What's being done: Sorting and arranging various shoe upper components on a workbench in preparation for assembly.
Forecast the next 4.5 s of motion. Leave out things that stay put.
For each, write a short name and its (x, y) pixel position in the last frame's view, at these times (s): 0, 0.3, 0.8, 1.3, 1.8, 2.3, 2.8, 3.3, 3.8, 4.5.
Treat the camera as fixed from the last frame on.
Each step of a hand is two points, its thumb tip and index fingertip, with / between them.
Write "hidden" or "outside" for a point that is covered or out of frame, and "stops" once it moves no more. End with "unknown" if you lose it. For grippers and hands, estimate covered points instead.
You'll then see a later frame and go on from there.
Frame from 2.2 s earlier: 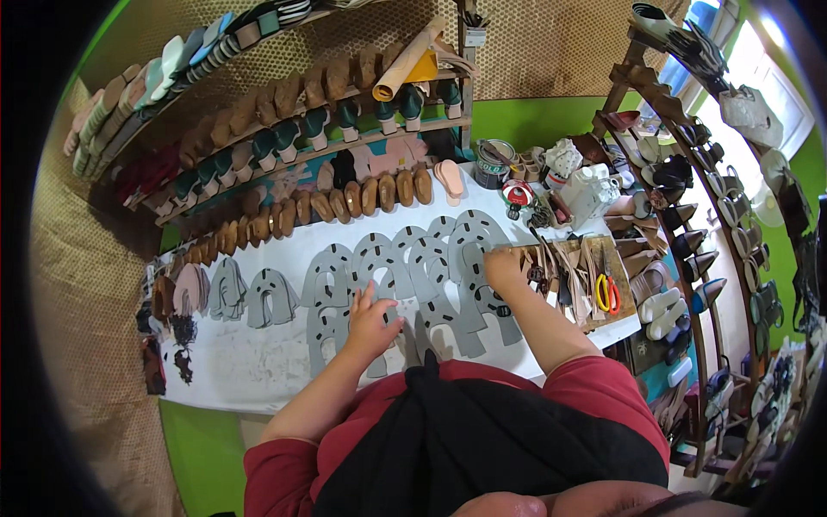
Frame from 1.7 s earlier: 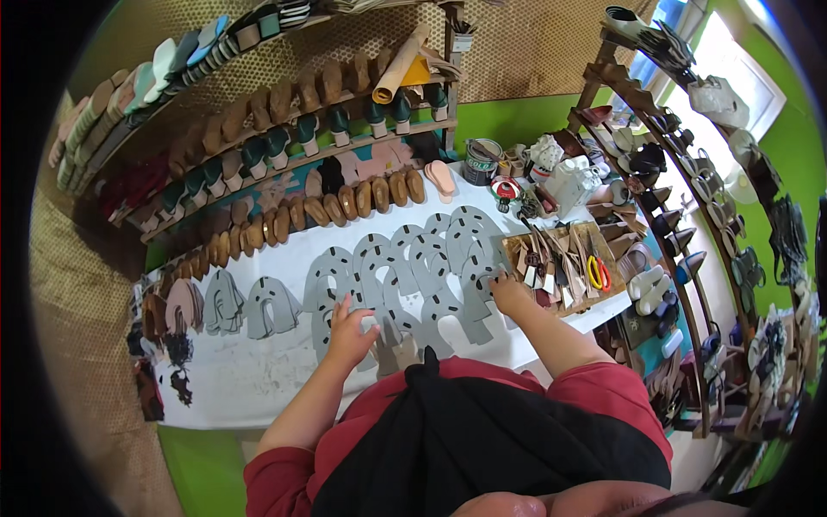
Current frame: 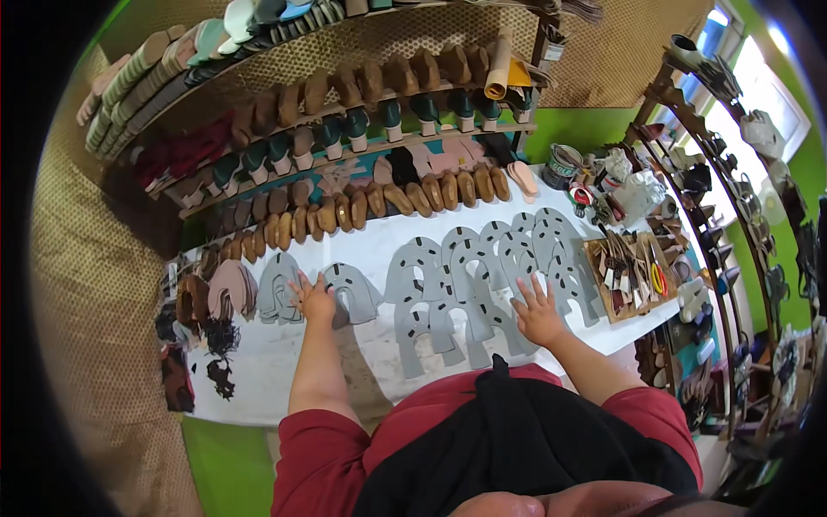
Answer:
grey U-shaped shoe upper: (346, 278) (347, 278) (429, 315) (468, 346) (477, 345) (454, 338) (439, 331) hidden hidden hidden
grey U-shaped shoe upper: hidden hidden (424, 324) (468, 359) (453, 352) (385, 358) (397, 352) (395, 314) (395, 319) (395, 310)
left hand: (333, 292)/(321, 276) (339, 287)/(330, 280) (413, 320)/(406, 309) (465, 347)/(466, 346) (438, 348)/(435, 343) (366, 358)/(364, 354) (380, 348)/(379, 344) (380, 305)/(373, 306) (394, 319)/(387, 312) (392, 325)/(379, 299)
right hand: (523, 315)/(517, 300) (516, 327)/(511, 312) (459, 340)/(458, 309) (489, 353)/(475, 348) (501, 335)/(499, 332) (464, 327)/(460, 321) (441, 339)/(439, 321) (410, 326)/(416, 317) (415, 328)/(412, 319) (420, 323)/(417, 301)

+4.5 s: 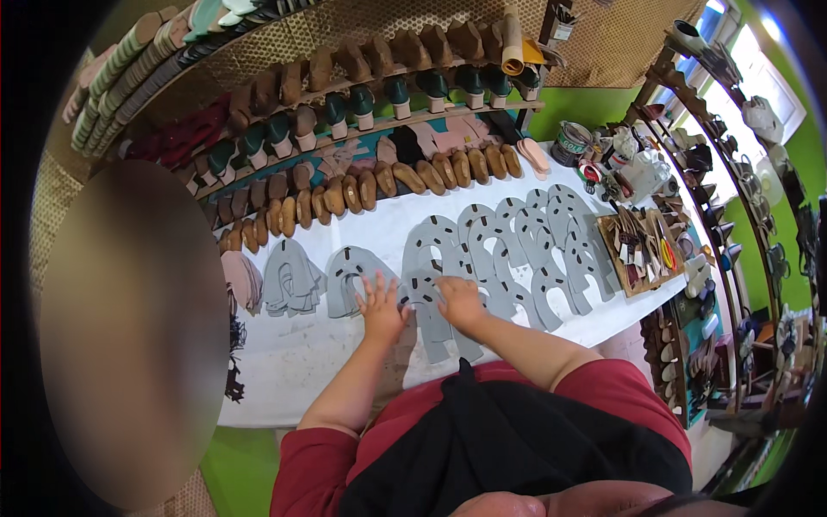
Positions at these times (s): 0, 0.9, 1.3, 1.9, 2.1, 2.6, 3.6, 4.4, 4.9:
grey U-shaped shoe upper: (351, 260) (351, 260) (359, 259) (357, 261) (392, 296) (492, 327) (510, 276) (550, 281) (550, 281)
grey U-shaped shoe upper: hidden hidden hidden hidden (389, 297) (483, 332) (485, 368) (578, 314) (546, 272)
left hand: (409, 308)/(395, 282) (345, 278)/(336, 267) (345, 284)/(341, 279) (355, 282)/(352, 272) (377, 291)/(377, 284) (462, 330)/(465, 315) (472, 379)/(468, 373) (538, 337)/(534, 320) (521, 338)/(516, 322)
right hand: (439, 305)/(435, 282) (441, 330)/(432, 306) (443, 328)/(432, 304) (442, 327)/(432, 304) (434, 319)/(428, 292) (515, 316)/(511, 310) (515, 269)/(513, 254) (591, 312)/(583, 307) (547, 267)/(545, 245)

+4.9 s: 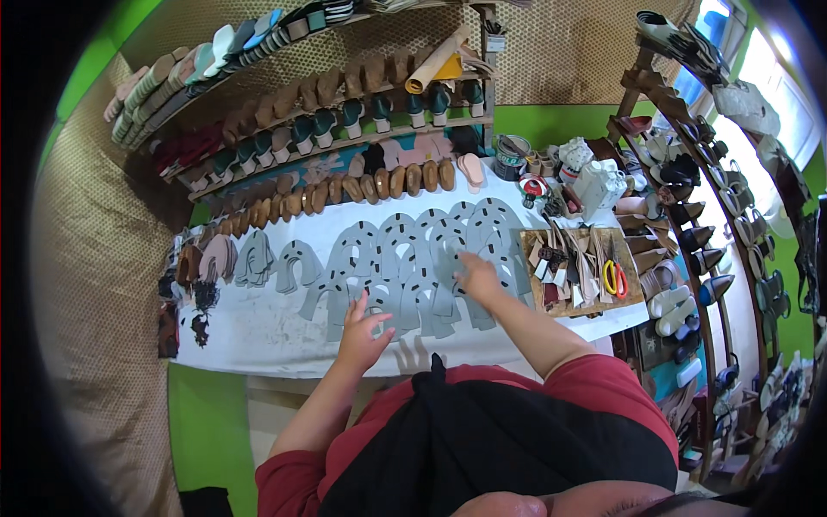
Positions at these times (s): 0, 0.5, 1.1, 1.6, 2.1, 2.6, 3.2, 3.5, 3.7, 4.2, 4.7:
grey U-shaped shoe upper: (296, 251) (296, 251) (296, 251) (296, 253) (315, 283) (361, 333) (428, 352) (438, 355) (462, 339) (512, 325) (495, 293)
grey U-shaped shoe upper: hidden hidden hidden hidden (323, 284) (363, 330) (423, 349) (429, 349) (422, 320) (397, 321) (384, 327)
left hand: (391, 333)/(389, 318) (333, 318)/(327, 305) (293, 264)/(285, 254) (298, 259)/(294, 257) (316, 278)/(310, 277) (354, 304)/(364, 308) (411, 328)/(420, 334) (421, 330)/(427, 338) (403, 324)/(406, 324) (376, 315)/(374, 317) (367, 327)/(365, 326)

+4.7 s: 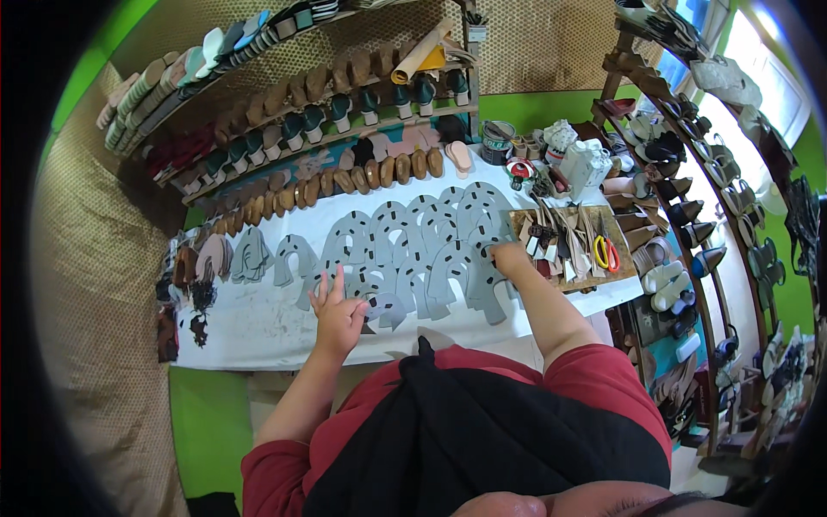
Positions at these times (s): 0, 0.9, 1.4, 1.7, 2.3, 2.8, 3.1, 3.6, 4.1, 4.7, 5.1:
grey U-shaped shoe upper: (381, 308) (416, 314) (452, 302) (451, 295) hidden hidden hidden hidden hidden hidden hidden
grey U-shaped shoe upper: (292, 243) (292, 243) (292, 243) (292, 243) (292, 243) (292, 243) (291, 248) (264, 257) (301, 305) (379, 336) (388, 332)
grey U-shaped shoe upper: hidden hidden hidden hidden hidden hidden hidden (273, 261) (309, 308) (382, 335) (388, 331)
left hand: (364, 308)/(363, 307) (407, 313)/(404, 313) (423, 298)/(414, 288) (375, 324)/(364, 313) (282, 327)/(262, 314) unknown
right hand: (497, 259)/(495, 258) (430, 320)/(419, 290) (455, 295)/(453, 279) (445, 328)/(438, 299) (401, 305)/(399, 281) (307, 254)/(309, 234) (306, 251)/(307, 242) (282, 260)/(280, 256) (320, 295)/(320, 292) (391, 317)/(393, 310) (405, 325)/(408, 320)

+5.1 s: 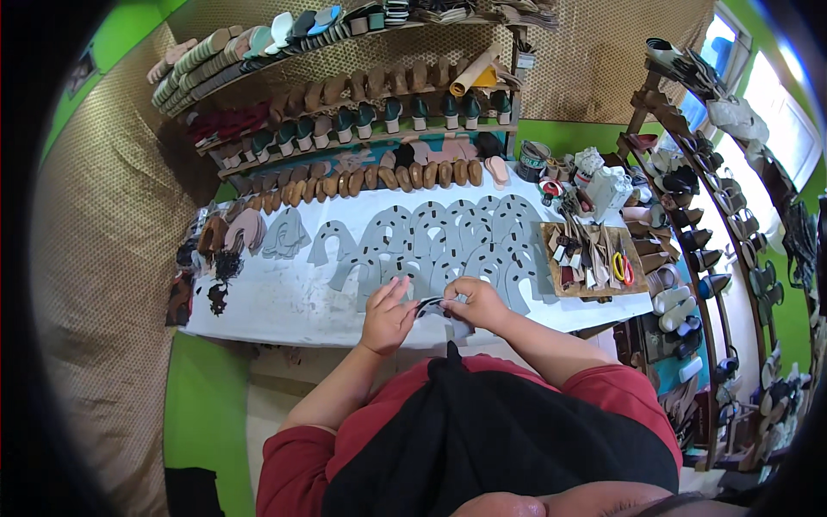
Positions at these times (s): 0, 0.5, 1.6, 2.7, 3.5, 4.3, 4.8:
grey U-shaped shoe upper: (432, 306) (435, 329) hidden hidden hidden hidden hidden
grey U-shaped shoe upper: (428, 309) (362, 305) (392, 319) hidden hidden hidden hidden
grey U-shaped shoe upper: (332, 230) (332, 230) (332, 230) (332, 230) (332, 230) (320, 237) (323, 281)
grey U-shaped shoe upper: hidden hidden hidden hidden hidden (317, 239) (313, 281)
left hand: (414, 312)/(415, 305) (356, 308)/(352, 307) (381, 317)/(375, 313) (291, 314)/(277, 296) unknown
right hand: (445, 304)/(449, 300) (442, 326)/(444, 320) (401, 326)/(400, 315) (363, 284)/(368, 271) (353, 273)/(356, 270) (324, 236)/(321, 230) (315, 276)/(299, 269)

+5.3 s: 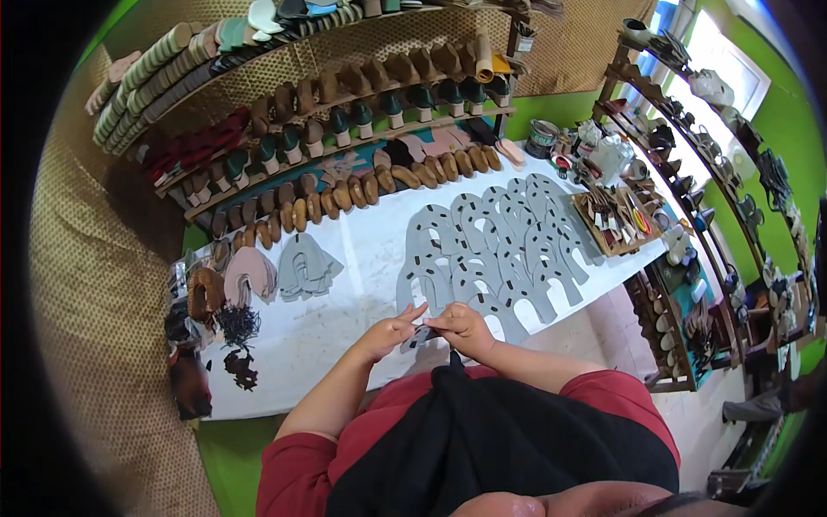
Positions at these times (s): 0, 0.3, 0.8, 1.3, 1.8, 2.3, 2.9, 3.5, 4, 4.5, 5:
grey U-shaped shoe upper: (423, 331) (428, 341) (438, 331) (442, 320) (452, 313) (460, 308) (460, 308) hidden hidden hidden hidden
grey U-shaped shoe upper: (419, 333) (426, 340) (377, 298) (408, 316) (409, 296) (395, 306) (404, 300) stops
left hand: (412, 330)/(424, 335) (416, 336)/(422, 338) (366, 313)/(367, 306) (394, 326)/(396, 321) (389, 298)/(382, 294) (389, 329)/(383, 333) (412, 344)/(388, 320) (389, 366)/(361, 352) (310, 417)/(283, 410) (277, 446)/(253, 440) (293, 406)/(254, 387)
right hand: (437, 332)/(425, 324) (445, 337)/(440, 331) (457, 320)/(455, 315) (443, 329)/(441, 303) (430, 313)/(437, 299) (470, 339)/(467, 317) (506, 325)/(498, 307) (519, 304)/(510, 284) (443, 324)/(431, 301) (360, 365)/(344, 346) (327, 293)/(321, 272)

